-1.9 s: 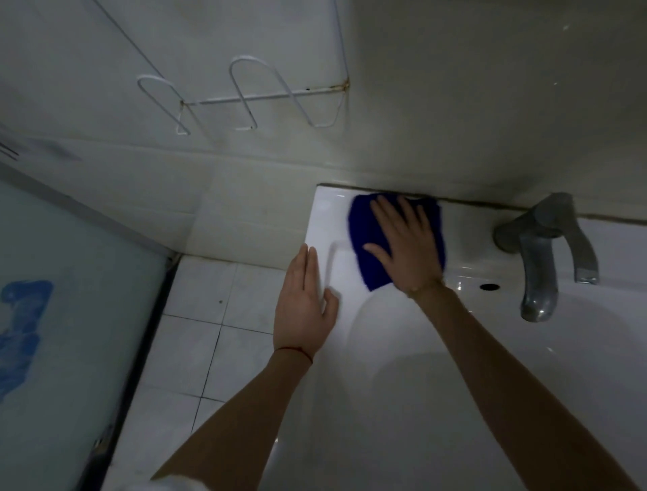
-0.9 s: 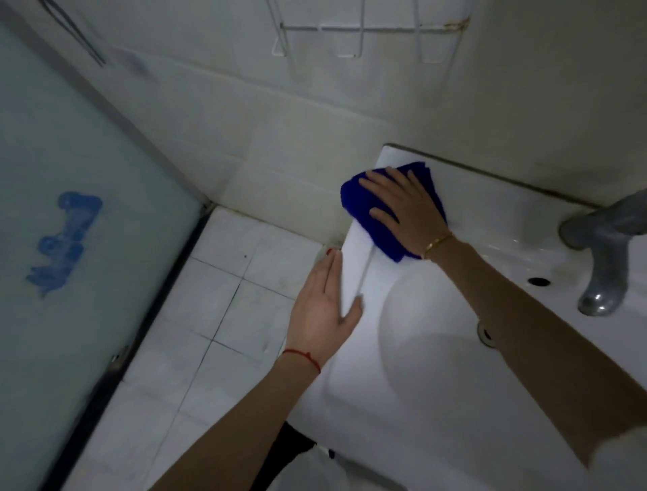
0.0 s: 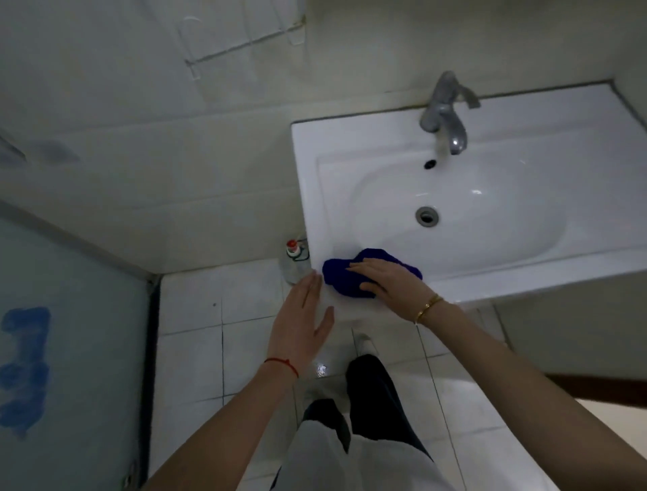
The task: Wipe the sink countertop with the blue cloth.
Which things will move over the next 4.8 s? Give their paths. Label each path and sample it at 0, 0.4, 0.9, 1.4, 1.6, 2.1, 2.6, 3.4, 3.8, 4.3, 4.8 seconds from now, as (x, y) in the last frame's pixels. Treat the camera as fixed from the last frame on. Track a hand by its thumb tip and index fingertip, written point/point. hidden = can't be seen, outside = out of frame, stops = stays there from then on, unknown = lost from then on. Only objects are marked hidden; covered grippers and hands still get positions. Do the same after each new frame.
blue cloth: (366, 273) (414, 292) (491, 278) (537, 268) (578, 259) (551, 264) (590, 257) outside outside (644, 238) (578, 118)
left hand: (330, 307)/(315, 275) (361, 296)/(350, 266) (410, 289)/(395, 275) (437, 276)/(420, 281) (436, 275)/(420, 280) (455, 273)/(440, 275) (544, 260)/(526, 263) (564, 253)/(547, 257) (563, 253)/(545, 256) (569, 250)/(545, 250) (505, 134)/(496, 116)
right hand: (363, 281)/(350, 265) (406, 303)/(396, 282) (476, 286)/(473, 269) (522, 281)/(514, 264) (559, 261)/(555, 255) (539, 266)/(530, 260) (576, 260)/(571, 255) outside (639, 243)/(624, 246) (630, 228)/(608, 234) (581, 99)/(567, 114)

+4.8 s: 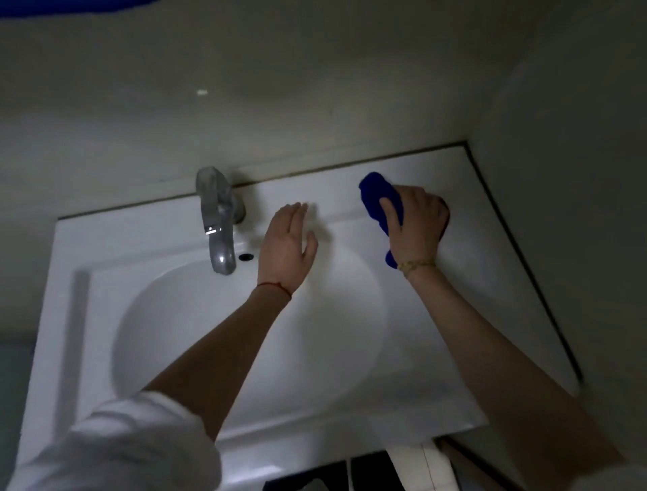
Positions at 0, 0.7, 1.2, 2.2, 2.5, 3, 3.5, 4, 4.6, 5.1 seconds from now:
blue cloth: (396, 213) (356, 193) (367, 190) (408, 186) (412, 183) (397, 188) (367, 207) (384, 243) (405, 247) (439, 182)
left hand: (308, 234)/(300, 208) (308, 200)/(301, 179) (307, 200)/(301, 176) (307, 201)/(302, 177) (307, 200)/(301, 176) (307, 200)/(301, 177) (308, 200)/(302, 176) (308, 201)/(303, 177) (329, 200)/(327, 173) (363, 195)/(362, 169)
right hand: (389, 196)/(392, 202) (333, 195)/(340, 180) (346, 191)/(353, 178) (385, 179)/(394, 168) (392, 179)/(399, 164) (378, 189)/(383, 171) (350, 219)/(350, 196) (361, 254)/(360, 234) (390, 248)/(384, 241) (422, 183)/(427, 169)

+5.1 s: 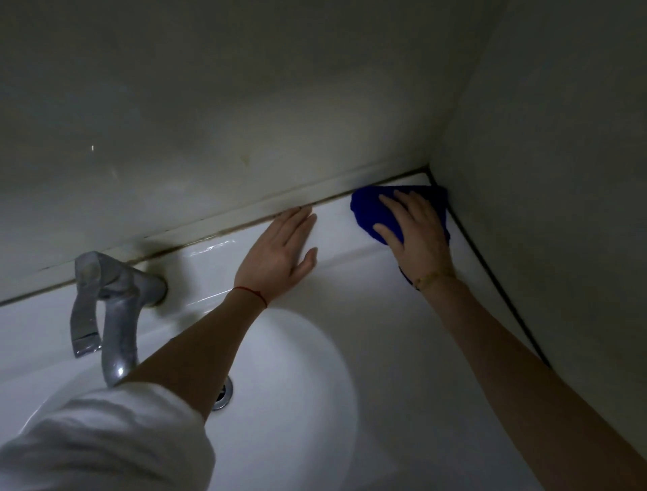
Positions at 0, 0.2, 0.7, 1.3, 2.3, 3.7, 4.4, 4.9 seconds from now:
blue cloth: (400, 219) (424, 240) (429, 246) (433, 245) (496, 353) outside outside outside
left hand: (312, 245)/(308, 213) (312, 245)/(307, 213) (311, 245)/(308, 214) (311, 246)/(307, 215) (383, 342)/(375, 298) outside outside outside
right hand: (380, 224)/(386, 203) (401, 252)/(414, 220) (407, 256)/(416, 223) (408, 257)/(419, 220) (467, 371)/(487, 323) outside outside outside

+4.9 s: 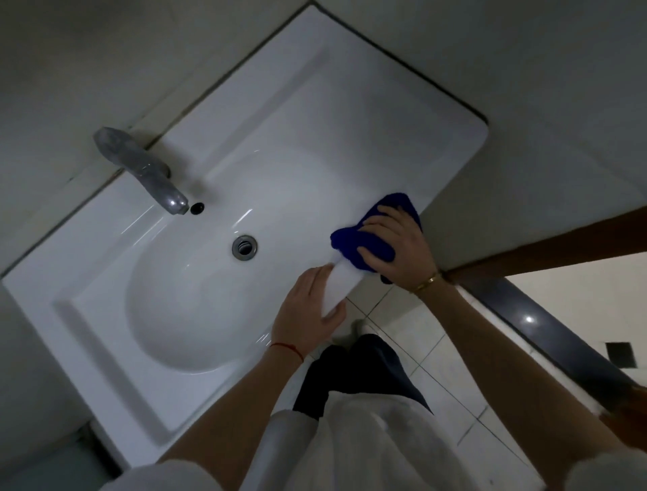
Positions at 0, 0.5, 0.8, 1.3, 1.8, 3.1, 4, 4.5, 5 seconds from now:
blue cloth: (377, 234) (389, 214) (435, 174) (342, 265) (279, 339) (296, 320) (220, 392) (114, 294) (85, 243)
left hand: (343, 300)/(328, 264) (343, 299)/(328, 265) (341, 300)/(328, 264) (293, 354)/(271, 324) (194, 428)/(185, 403) (196, 422)/(185, 401) (152, 425)/(138, 398) (68, 351)/(29, 343) (68, 325)/(23, 314)
right hand: (363, 245)/(366, 230) (369, 228)/(377, 223) (411, 171)/(430, 184) (328, 283)/(329, 268) (259, 356)/(267, 332) (270, 324)/(288, 314) (201, 416)/(204, 393) (90, 297)/(100, 277) (67, 252)/(64, 232)

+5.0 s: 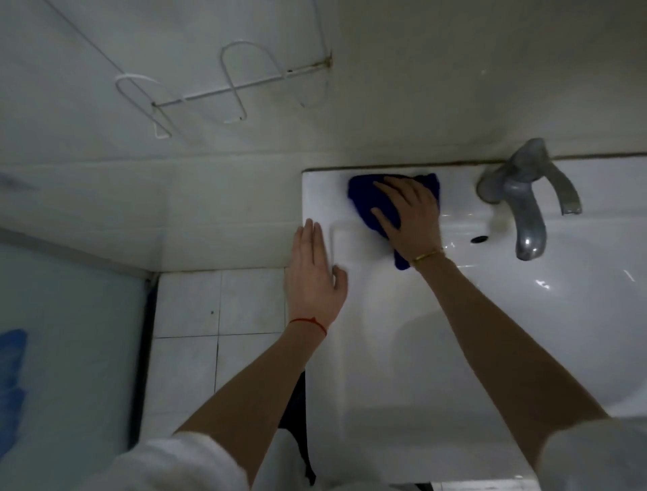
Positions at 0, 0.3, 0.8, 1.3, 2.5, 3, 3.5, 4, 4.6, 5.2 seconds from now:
blue cloth: (392, 209) (372, 209) (398, 203) (407, 196) (428, 194) (440, 196) (374, 220) (369, 291) (408, 409) (536, 397)
left hand: (333, 264)/(312, 227) (333, 264)/(312, 225) (335, 264)/(313, 227) (336, 263)/(313, 226) (334, 264)/(313, 227) (335, 264)/(314, 226) (335, 264)/(312, 232) (342, 351)/(316, 313) (345, 430)/(318, 386) (417, 403)/(409, 371)
right hand: (377, 206)/(382, 185) (352, 208)/(356, 188) (374, 203)/(378, 182) (379, 200)/(385, 177) (404, 195)/(412, 172) (420, 196)/(420, 174) (358, 228)/(350, 204) (354, 295)/(345, 268) (393, 423)/(379, 390) (516, 395)/(520, 373)

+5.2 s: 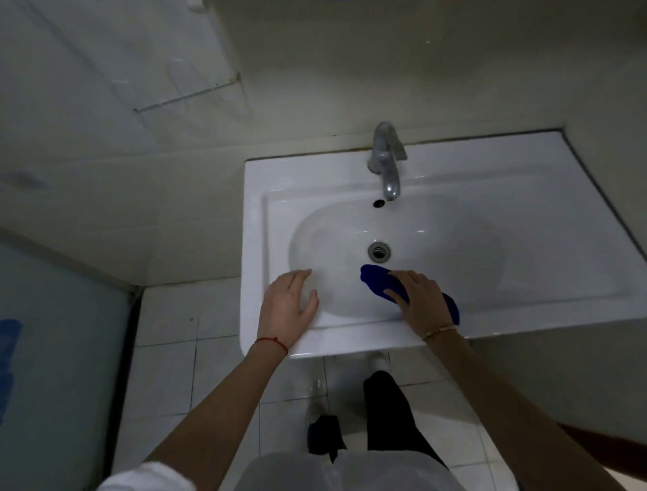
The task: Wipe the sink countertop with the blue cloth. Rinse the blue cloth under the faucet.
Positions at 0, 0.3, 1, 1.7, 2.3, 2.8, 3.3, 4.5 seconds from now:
blue cloth: (404, 292) (418, 254) (416, 225) (414, 226) (410, 224) (388, 223) (383, 224) (383, 225)
left hand: (312, 292)/(307, 273) (358, 240)/(352, 225) (403, 159)/(394, 162) (392, 163)/(390, 163) (387, 158)/(389, 154) (375, 209)/(364, 212) (370, 214)/(370, 202) (376, 205)/(373, 200)
right hand: (390, 291)/(394, 278) (405, 252)/(408, 246) (407, 221)/(405, 217) (403, 224)/(404, 216) (398, 221)/(399, 215) (380, 218)/(384, 219) (398, 203)/(390, 204) (388, 208)/(384, 213)

